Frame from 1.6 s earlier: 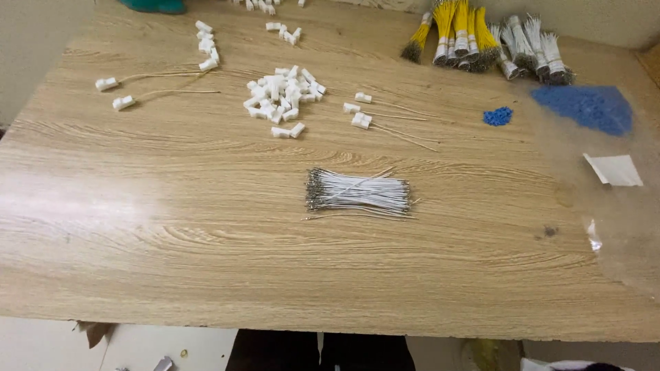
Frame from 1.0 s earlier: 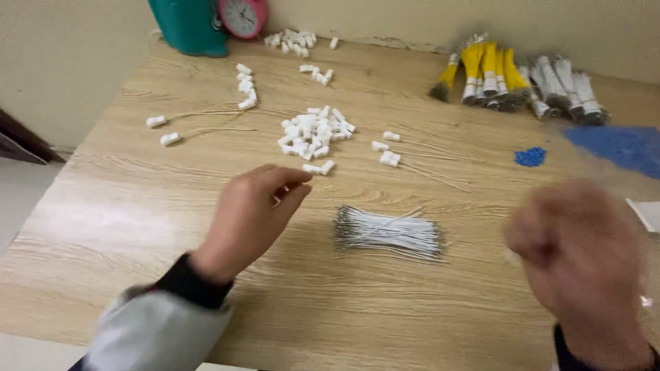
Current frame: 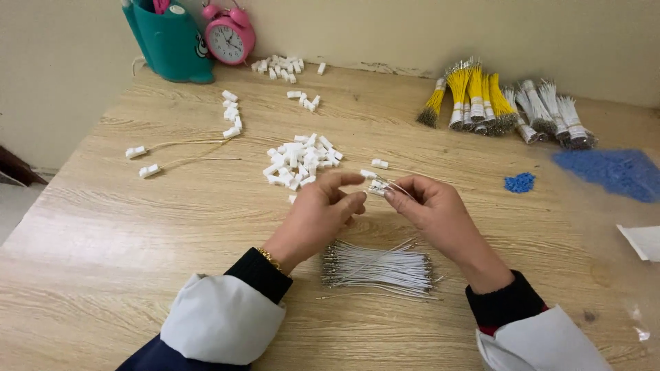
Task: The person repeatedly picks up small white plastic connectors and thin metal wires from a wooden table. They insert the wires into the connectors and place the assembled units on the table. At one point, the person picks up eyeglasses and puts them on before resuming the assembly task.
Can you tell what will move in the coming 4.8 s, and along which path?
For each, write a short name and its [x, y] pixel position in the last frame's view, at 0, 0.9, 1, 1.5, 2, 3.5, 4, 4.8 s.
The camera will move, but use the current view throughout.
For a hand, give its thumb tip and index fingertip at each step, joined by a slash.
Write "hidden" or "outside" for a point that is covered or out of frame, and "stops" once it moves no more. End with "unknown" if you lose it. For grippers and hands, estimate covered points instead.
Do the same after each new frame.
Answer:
white plastic connector: hidden hidden hidden [357, 193] [359, 196] [372, 193] [368, 202] [368, 202]
small bunch of white wires: [392, 187] [393, 190] [394, 189] [405, 190] [401, 194] [397, 193] [397, 182] [376, 200]
left hand: [364, 196]/[363, 180] [361, 198]/[366, 197] [357, 195]/[364, 191] [355, 197]/[363, 186] [351, 186]/[364, 189] [326, 175]/[325, 165] [300, 205]/[302, 194] [359, 201]/[360, 201]
right hand: [386, 195]/[386, 190] [380, 200]/[378, 197] [381, 198]/[379, 194] [388, 196]/[390, 190] [384, 203]/[385, 198] [392, 199]/[388, 195] [398, 189]/[391, 177] [379, 204]/[372, 204]

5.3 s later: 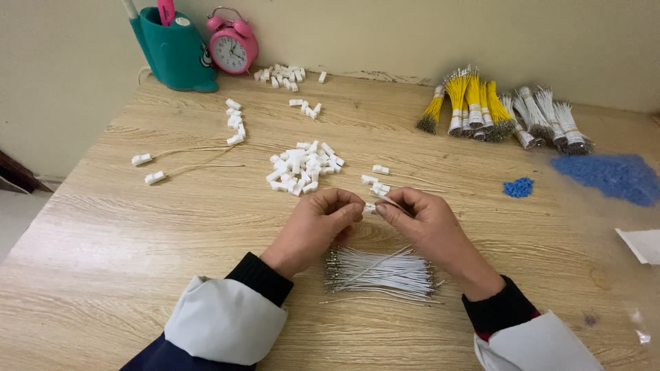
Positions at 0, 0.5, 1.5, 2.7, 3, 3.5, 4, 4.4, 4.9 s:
white plastic connector: hidden [353, 201] [363, 208] [366, 208] [365, 213] [374, 188] stops
small bunch of white wires: [392, 202] [396, 199] [391, 206] [387, 208] [387, 210] [393, 182] [401, 174] [395, 187] [389, 196]
left hand: [361, 208]/[362, 206] [353, 205]/[358, 193] [359, 210]/[360, 202] [363, 207]/[362, 201] [354, 198]/[352, 185] [330, 171]/[333, 156] [339, 166]/[337, 164] [338, 171]/[336, 165] [370, 195]/[373, 193]
right hand: [380, 206]/[376, 204] [385, 207]/[381, 201] [383, 210]/[379, 206] [377, 211]/[374, 209] [383, 217]/[383, 214] [393, 189]/[394, 186] [407, 182]/[398, 182] [398, 196]/[392, 194] [388, 202]/[382, 200]

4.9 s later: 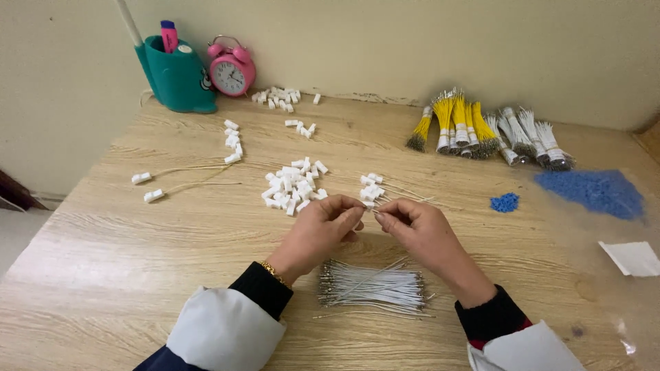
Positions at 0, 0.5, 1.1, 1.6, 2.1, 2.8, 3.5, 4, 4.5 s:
small bunch of white wires: [379, 211] [391, 211] [394, 206] [395, 206] [397, 208] [391, 213] stops
left hand: [362, 210]/[365, 208] [353, 210]/[360, 201] [351, 216]/[358, 197] [349, 214]/[359, 205] [348, 211]/[358, 204] [353, 215]/[358, 210] stops

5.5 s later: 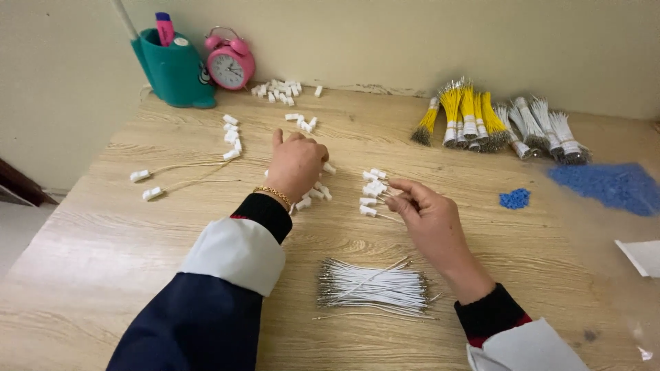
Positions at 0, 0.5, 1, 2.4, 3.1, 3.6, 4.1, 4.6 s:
white plastic connector: hidden hidden [343, 202] [353, 208] [356, 213] [358, 216] [362, 218] [368, 205]
small bunch of white wires: [390, 191] [387, 198] [388, 199] [379, 211] [377, 213] [374, 216] hidden hidden
left hand: [319, 163]/[323, 162] [329, 175]/[331, 175] [350, 213]/[352, 195] [350, 213]/[355, 194] [357, 218]/[360, 200] [360, 222]/[361, 204] [363, 222]/[364, 207] [347, 225]/[351, 206]
right hand: [390, 200]/[387, 185] [387, 201]/[383, 198] [387, 204]/[384, 202] [380, 214]/[378, 214] [381, 214]/[379, 217] [377, 216]/[373, 217] [374, 218]/[372, 222] [384, 214]/[381, 209]

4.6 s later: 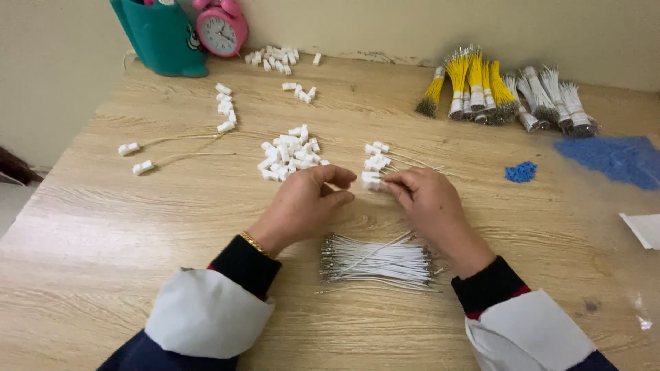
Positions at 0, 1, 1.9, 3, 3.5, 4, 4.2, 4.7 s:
small bunch of white wires: hidden hidden [360, 233] [354, 232] [357, 220] [375, 211] [391, 188] [415, 165]
large pile of white wires: [375, 259] [375, 259] [375, 259] [375, 259] [375, 259] [375, 259] [388, 289] [400, 293]
left hand: [349, 200]/[354, 180] [343, 263]/[345, 218] [367, 294]/[356, 278] [364, 287]/[362, 274] [356, 254]/[351, 251] [380, 274]/[369, 247] [376, 289]/[375, 260] [379, 298]/[385, 268]
right hand: [387, 188]/[384, 183] [367, 257]/[380, 255] [368, 242]/[370, 245] [365, 240]/[358, 234] [367, 228]/[366, 240] [370, 224]/[376, 236] [383, 199]/[379, 213] [401, 180]/[394, 184]

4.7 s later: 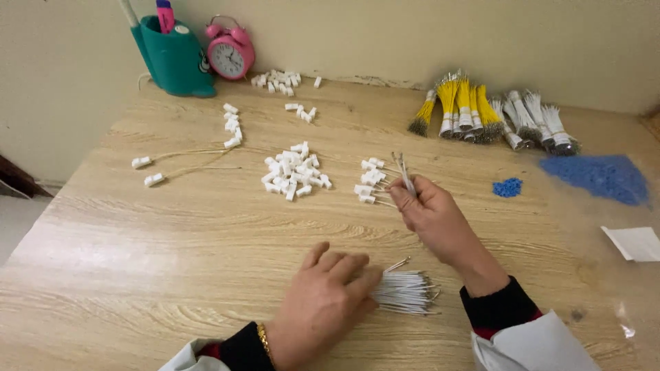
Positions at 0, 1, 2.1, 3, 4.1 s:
white plastic connector: hidden hidden [348, 206] [352, 206] [370, 194]
small bunch of white wires: [406, 178] [381, 173] [390, 197] [387, 201] [392, 191]
large pile of white wires: [392, 292] [377, 292] stops
left hand: [374, 302]/[379, 273] [335, 183]/[334, 178] [353, 217]/[354, 200] [355, 217]/[357, 201] [304, 195]/[307, 178]
right hand: [394, 192]/[388, 195] [376, 185]/[376, 187] [385, 209]/[382, 203] [378, 208]/[376, 205] [394, 198]/[391, 192]

